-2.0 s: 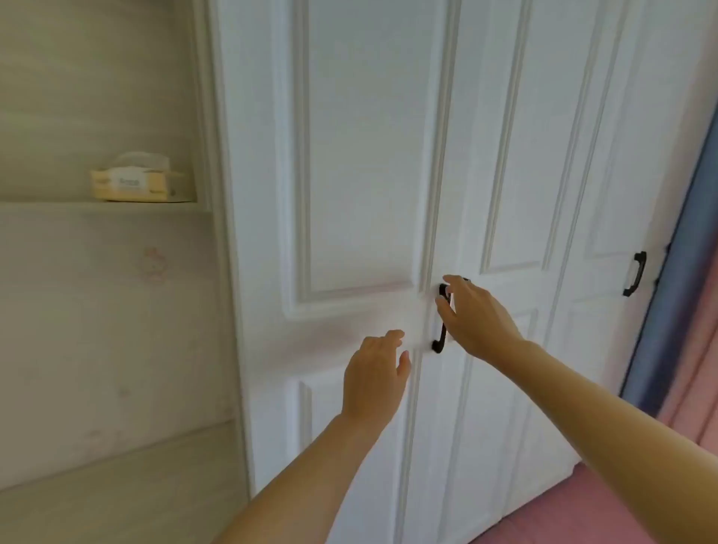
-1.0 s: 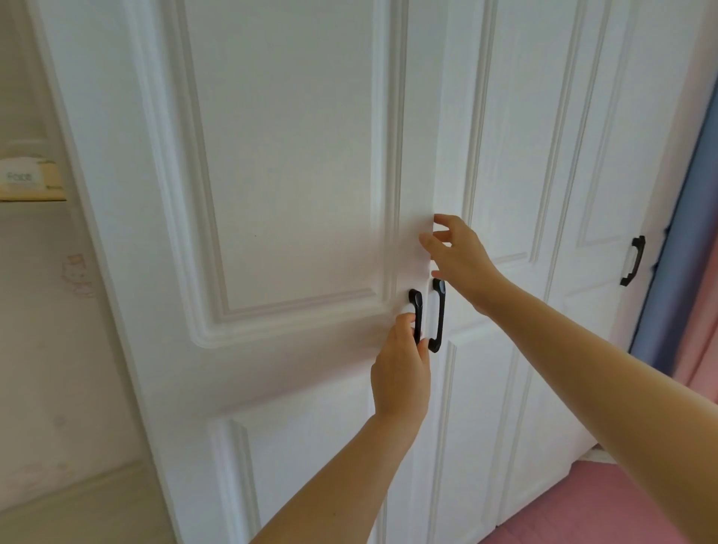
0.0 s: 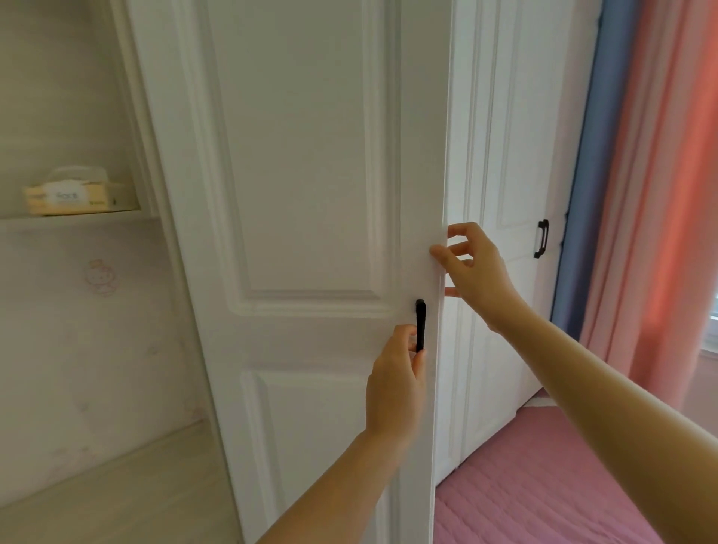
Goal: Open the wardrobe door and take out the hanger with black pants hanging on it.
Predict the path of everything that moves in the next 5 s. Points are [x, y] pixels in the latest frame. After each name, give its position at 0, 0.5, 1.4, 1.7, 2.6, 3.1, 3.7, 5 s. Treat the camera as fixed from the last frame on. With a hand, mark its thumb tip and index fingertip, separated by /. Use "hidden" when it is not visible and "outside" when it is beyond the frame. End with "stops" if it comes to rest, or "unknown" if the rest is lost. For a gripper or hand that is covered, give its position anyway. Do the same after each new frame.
white wardrobe door with black handle: [314, 269] [284, 326] [145, 395] [152, 396] [134, 309] stops
black pants on blue and pink hangers: hidden hidden [289, 446] [289, 446] [289, 446] [289, 446] [272, 399] [286, 379]
left hand: [426, 346]/[423, 331] [374, 451]/[372, 420] outside/[130, 538] outside/[116, 535] [335, 424]/[326, 389] [298, 323]/[286, 308] [278, 289]/[275, 290] [282, 262]/[291, 260]
right hand: [435, 242]/[444, 233] [405, 302]/[421, 269] [103, 459]/[150, 336] [138, 449]/[162, 342] [387, 357]/[374, 336] [324, 301]/[323, 286] [287, 302]/[289, 279] [311, 273]/[305, 270]

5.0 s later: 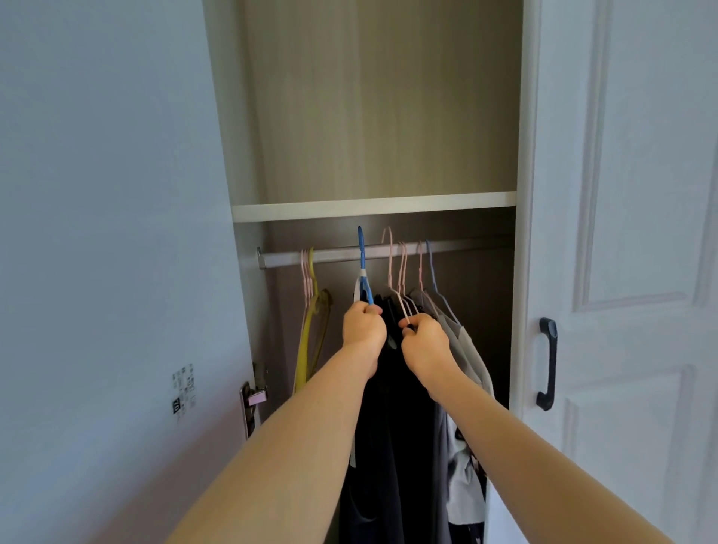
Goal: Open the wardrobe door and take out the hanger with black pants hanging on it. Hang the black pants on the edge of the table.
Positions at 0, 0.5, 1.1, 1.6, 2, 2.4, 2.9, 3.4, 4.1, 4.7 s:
black pants on blue and pink hangers: [379, 449] [404, 513] outside outside hidden hidden hidden hidden hidden hidden
left hand: [370, 311]/[383, 309] [366, 353]/[373, 341] [360, 474]/[384, 456] unknown
right hand: [408, 330]/[400, 325] [428, 384]/[414, 378] outside unknown

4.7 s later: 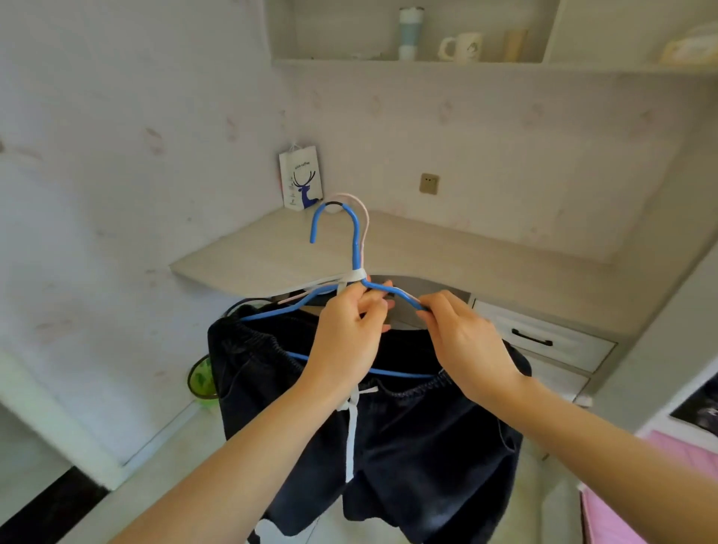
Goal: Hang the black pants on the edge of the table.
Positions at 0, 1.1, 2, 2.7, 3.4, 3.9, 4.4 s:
black pants on blue and pink hangers: [370, 437] [352, 307] [301, 229] [294, 207] [302, 259] [306, 276] [308, 284]
left hand: [378, 295]/[388, 280] [293, 220]/[287, 220] [257, 139]/[255, 141] [252, 121]/[250, 123] [267, 191]/[266, 194] [267, 211]/[268, 212] [269, 218]/[270, 218]
right hand: [417, 307]/[421, 313] [362, 199]/[363, 202] [318, 130]/[319, 131] [300, 116]/[301, 118] [302, 184]/[302, 186] [303, 203]/[305, 207] [307, 213]/[307, 215]

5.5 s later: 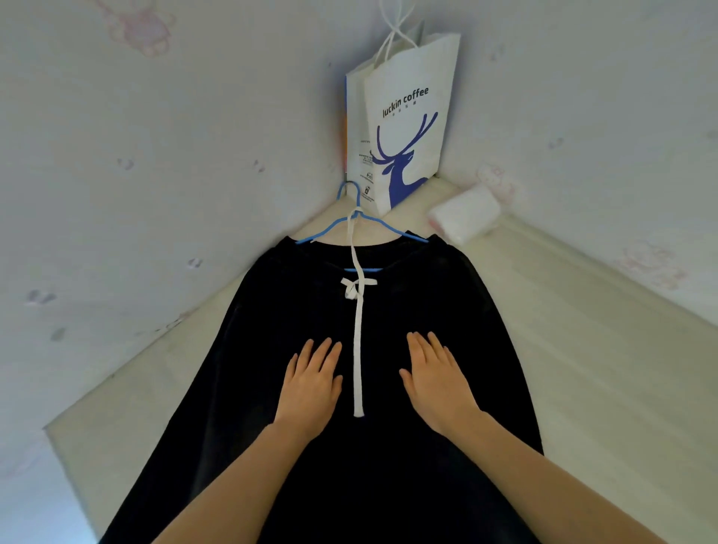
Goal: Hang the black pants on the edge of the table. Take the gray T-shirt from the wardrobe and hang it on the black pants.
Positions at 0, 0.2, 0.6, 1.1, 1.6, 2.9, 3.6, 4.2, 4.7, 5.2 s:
left hand: [340, 372]/[336, 338] [337, 436]/[336, 397] outside/[333, 541] outside unknown
right hand: [402, 366]/[413, 330] [398, 437]/[411, 396] outside outside unknown

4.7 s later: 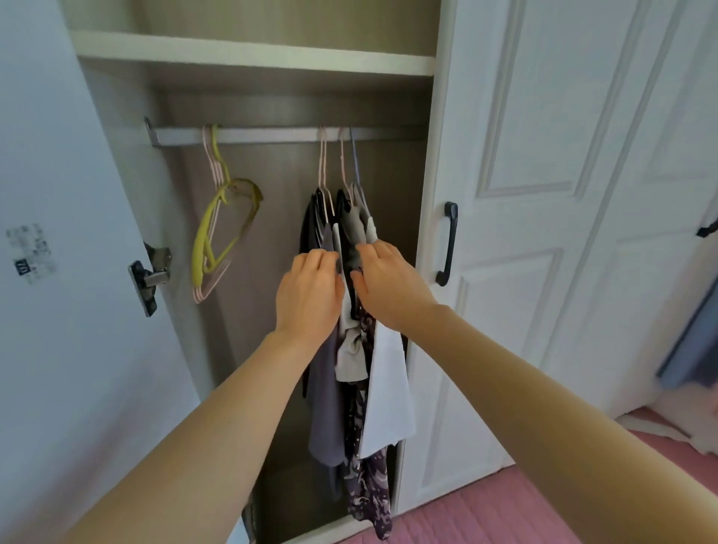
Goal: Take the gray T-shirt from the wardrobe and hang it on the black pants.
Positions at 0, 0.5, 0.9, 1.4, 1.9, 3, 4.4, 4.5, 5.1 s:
gray T-shirt and striped top on pink hangers: [328, 353] [328, 353] [325, 330] [317, 316] [314, 314] [318, 433] hidden hidden hidden
left hand: [337, 278]/[332, 260] [337, 270]/[328, 255] [321, 251]/[316, 236] [314, 211]/[318, 207] [298, 191]/[306, 187] [273, 267]/[284, 263] unknown
right hand: [360, 267]/[362, 250] [335, 252]/[340, 229] [343, 242]/[344, 216] [335, 219]/[340, 214] [337, 200]/[339, 201] [335, 270]/[332, 276] unknown

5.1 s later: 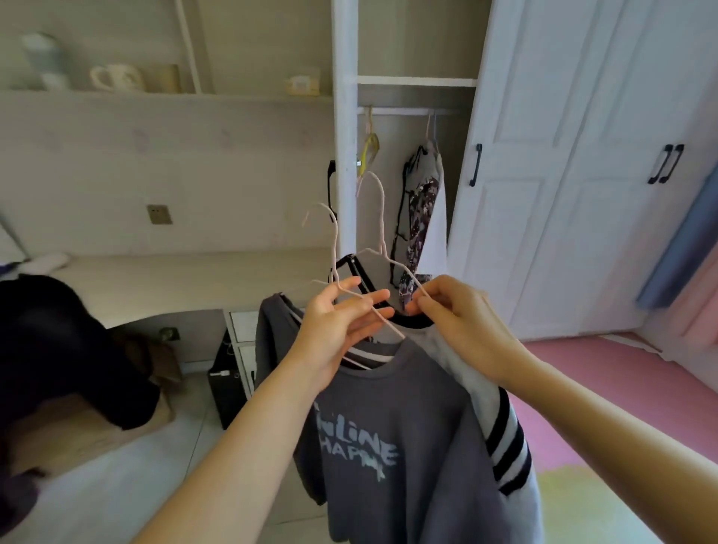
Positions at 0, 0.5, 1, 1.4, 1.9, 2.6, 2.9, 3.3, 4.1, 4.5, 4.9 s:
gray T-shirt and striped top on pink hangers: [387, 443] [258, 462] [43, 500] outside outside outside outside outside outside outside outside
left hand: [370, 298]/[365, 279] [251, 296]/[236, 273] [31, 328]/[44, 317] outside outside outside outside outside outside outside outside
right hand: [420, 295]/[411, 301] [283, 296]/[274, 303] [89, 346]/[85, 354] outside outside [34, 285]/[29, 281] [19, 271]/[16, 270] outside outside outside outside

